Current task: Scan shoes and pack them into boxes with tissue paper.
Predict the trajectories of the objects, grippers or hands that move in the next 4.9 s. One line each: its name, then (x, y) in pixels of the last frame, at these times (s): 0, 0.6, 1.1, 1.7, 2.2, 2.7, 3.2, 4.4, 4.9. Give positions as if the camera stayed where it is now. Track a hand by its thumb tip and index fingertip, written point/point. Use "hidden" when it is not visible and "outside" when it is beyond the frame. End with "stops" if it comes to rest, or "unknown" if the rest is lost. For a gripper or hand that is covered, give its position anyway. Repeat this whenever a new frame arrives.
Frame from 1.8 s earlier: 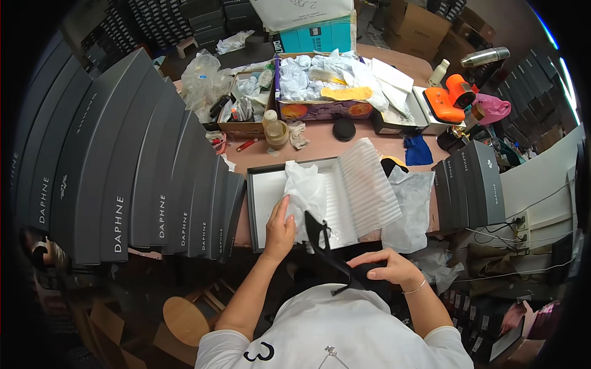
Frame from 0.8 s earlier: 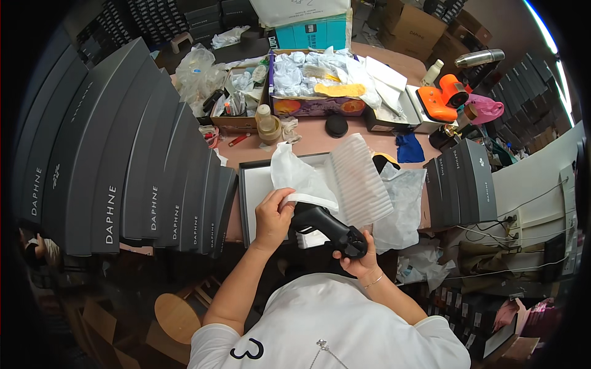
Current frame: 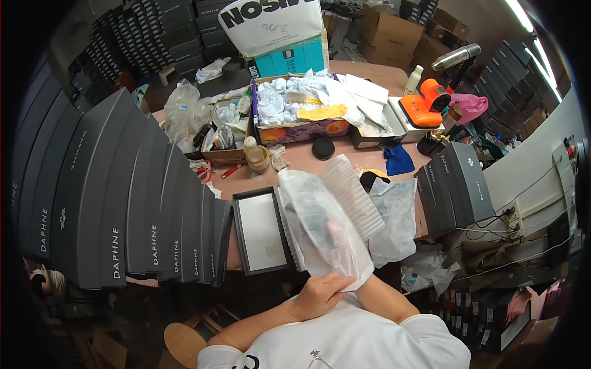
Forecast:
black high-heeled shoe: (319, 226) (239, 234) (390, 224) (335, 205) (348, 217) (337, 213) (340, 208) hidden hidden
white translucent shoe bag: (323, 231) (245, 222) (388, 224) (331, 209) (345, 222) (336, 218) (337, 213) (301, 212) hidden
white ribbed foam sheet: (354, 194) (354, 194) (354, 194) (354, 194) (354, 194) (354, 194) (354, 194) (337, 206) (330, 221)
white paper tags: (302, 218) (302, 218) (302, 218) (302, 218) (297, 221) (260, 195) (229, 180) stops
left hand: (347, 293)/(359, 279) (242, 243)/(236, 233) (323, 251)/(324, 248) (281, 211)/(284, 207) (306, 222)/(307, 208) (241, 186)/(241, 183) (261, 221)/(262, 224) (308, 250)/(305, 235) (322, 232)/(315, 219)
right hand: (314, 233)/(309, 220) (295, 258)/(279, 253) (387, 237)/(388, 225) (339, 221)/(333, 212) (352, 236)/(347, 226) (345, 235)/(338, 227) (336, 233)/(333, 225) (308, 248)/(307, 235) (402, 258)/(413, 245)

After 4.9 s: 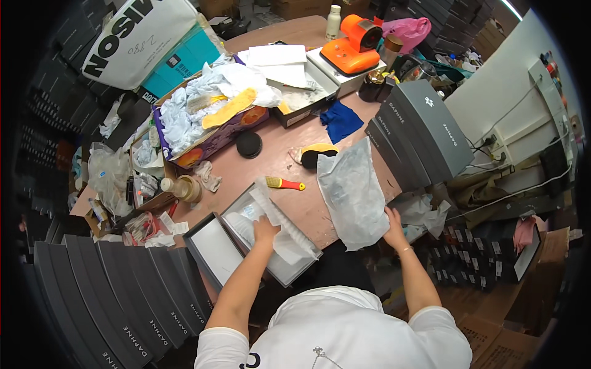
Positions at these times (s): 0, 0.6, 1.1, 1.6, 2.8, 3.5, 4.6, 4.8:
shoe wrapped in a white bag: (353, 194) (281, 237) (248, 289) (260, 223) hidden hidden hidden hidden
grey shoebox base: (272, 234) (272, 234) (272, 234) (272, 234) (266, 244) (260, 252) (446, 124) (446, 124)
grey DAPHNE shoebox lid: (216, 252) (216, 252) (216, 252) (216, 252) (261, 240) (255, 250) (462, 115) (462, 115)
white ribbed foam sheet: (282, 229) (239, 239) (239, 239) (239, 239) hidden hidden hidden hidden
left hand: (284, 234)/(272, 222) (227, 241)/(264, 239) (216, 271)/(228, 261) (279, 252)/(268, 238) (258, 258)/(239, 253) (243, 259)/(243, 270) (376, 260)/(369, 242) (392, 312)/(383, 284)
right hand: (380, 226)/(387, 208) (256, 319)/(237, 326) (289, 297)/(280, 268) (290, 244)/(290, 217) (277, 226)/(284, 222) (273, 241)/(274, 231) (473, 100)/(475, 84) (418, 160)/(401, 133)

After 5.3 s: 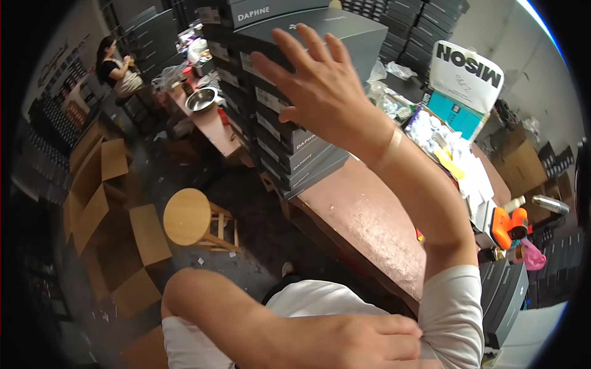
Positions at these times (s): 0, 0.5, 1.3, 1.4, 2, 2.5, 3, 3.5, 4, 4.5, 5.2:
grey shoebox base: (309, 78) (350, 134) (387, 223) (390, 212) (399, 209) stops
grey DAPHNE shoebox lid: (309, 39) (374, 77) (398, 209) (403, 200) (346, 187) (350, 199) (386, 164) stops
white ribbed foam sheet: hidden hidden hidden hidden (398, 208) (398, 208) (389, 216) (369, 184) (419, 163) stops
black high-heeled shoe: hidden hidden hidden hidden hidden hidden hidden hidden (384, 213) (382, 202) (414, 209)
white translucent shoe bag: hidden hidden hidden hidden hidden hidden hidden (382, 208) (384, 213) (380, 203) (399, 154)
left hand: outside (265, 194)/(303, 171) (362, 208)/(363, 214) (356, 202)/(354, 202) (331, 182)/(328, 177) (328, 199)/(323, 194) (361, 238)/(367, 231) (372, 216)/(370, 207) (372, 230)/(371, 196) (362, 185)/(364, 196) (351, 142)/(361, 150)
right hand: (289, 101)/(261, 58) (417, 170)/(421, 135) (411, 229)/(401, 232) (411, 225)/(404, 229) (540, 212)/(544, 208) (474, 344)/(462, 310) (387, 249)/(391, 252) (376, 223)/(380, 223) (381, 228)/(376, 227) (375, 198)/(380, 191) (416, 228)/(417, 231)

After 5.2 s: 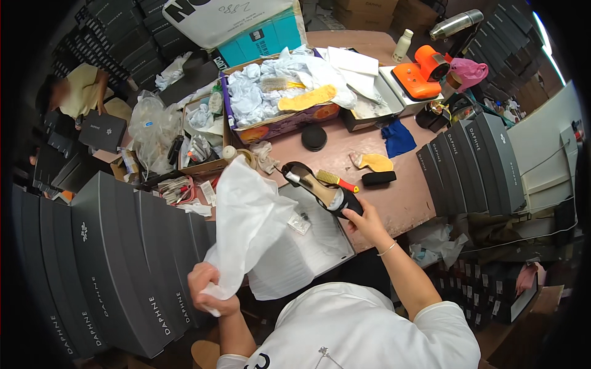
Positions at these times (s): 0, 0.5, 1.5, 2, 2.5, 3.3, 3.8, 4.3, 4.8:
black high-heeled shoe: (323, 191) (299, 260) (296, 270) (293, 268) (294, 263) (275, 259) (285, 275) (298, 270) (305, 262)
crumpled white tissue wad: (336, 199) (305, 246) (284, 258) (286, 262) (292, 258) (297, 220) (291, 216) stops
left hand: (201, 300)/(215, 269) (285, 228)/(320, 239) (258, 259)/(287, 249) (262, 262)/(281, 252) (263, 252)/(288, 246) (246, 248)/(275, 244) (246, 237)/(261, 233) (267, 237)/(275, 236) (284, 264)/(303, 255)
right hand: (344, 210)/(348, 202) (316, 235)/(305, 214) (288, 273)/(288, 249) (283, 280)/(287, 255) (298, 267)/(298, 259) (304, 235)/(302, 219) (253, 274)/(263, 257) (270, 278)/(277, 265) (298, 226)/(293, 214)

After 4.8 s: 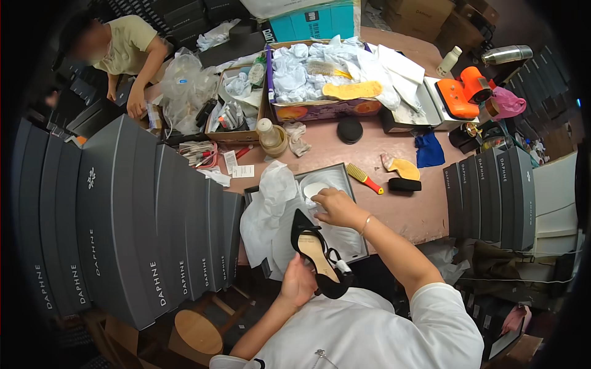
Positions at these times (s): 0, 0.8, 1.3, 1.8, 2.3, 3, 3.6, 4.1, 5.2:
white ribbed foam sheet: (286, 235) (286, 235) (286, 235) (286, 235) (286, 235) (286, 235) (286, 235) (308, 218) (389, 194)
black high-heeled shoe: (318, 254) (293, 246) (291, 254) (297, 249) (289, 256) (307, 253) (278, 218) stops
black high-heeled shoe: hidden hidden hidden hidden hidden hidden hidden (339, 201) (345, 215)
white translucent shoe bag: hidden hidden hidden hidden hidden hidden (339, 201) (339, 201) (341, 217)
crumpled white tissue wad: (311, 203) (311, 203) (311, 203) (311, 203) (315, 201) (299, 239) hidden hidden hidden
white toe-shaped insert: (315, 191) (295, 242) (287, 245) (293, 236) (283, 244) hidden hidden hidden hidden
left hand: (297, 251)/(317, 245) (292, 239)/(305, 245) (292, 251)/(303, 252) (278, 236)/(305, 239) (273, 247)/(299, 249) (300, 246)/(315, 250) (282, 225)/(273, 207) (345, 237)/(336, 224) (321, 227)/(324, 217)
right hand: (318, 215)/(315, 202) (314, 253)/(302, 242) (332, 210)/(340, 202) (325, 223)/(329, 214) (314, 212)/(317, 190) (301, 243)/(300, 231) (343, 221)/(342, 208) (365, 235)/(359, 225) (362, 215)/(362, 207)

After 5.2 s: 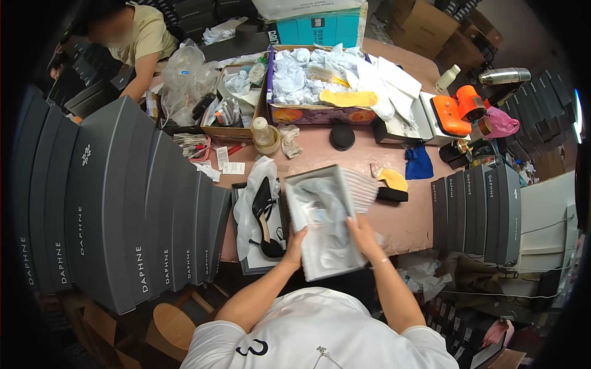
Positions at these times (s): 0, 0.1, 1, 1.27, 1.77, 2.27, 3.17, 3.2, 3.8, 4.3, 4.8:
grey shoebox base: (325, 223) (319, 223) (342, 227) stops
black high-heeled shoe: (331, 220) (323, 217) (317, 237) (306, 224) (343, 214) (348, 195) (295, 229) (293, 229) (287, 231) (292, 231) (296, 245)
white translucent shoe bag: (327, 221) (320, 219) (311, 222) (306, 216) (344, 206) (363, 172) (354, 221) stops
left hand: (307, 229)/(309, 220) (303, 228)/(292, 219) (310, 215)/(322, 214) (290, 210)/(304, 206) (290, 179)/(299, 193) (198, 136)/(241, 153) (291, 227)/(308, 231) (288, 231)/(302, 231) (290, 242)/(281, 228) (282, 231)/(292, 231) (279, 240)/(296, 242)
right hand: (348, 220)/(348, 213) (337, 218)/(341, 207) (341, 203)/(340, 197) (312, 259)/(316, 228) (342, 252)/(345, 226) (361, 231)/(358, 218) (322, 244)/(313, 223) (315, 249)/(310, 225) (305, 219)/(310, 216) (317, 216)/(324, 211) (296, 240)/(297, 235)

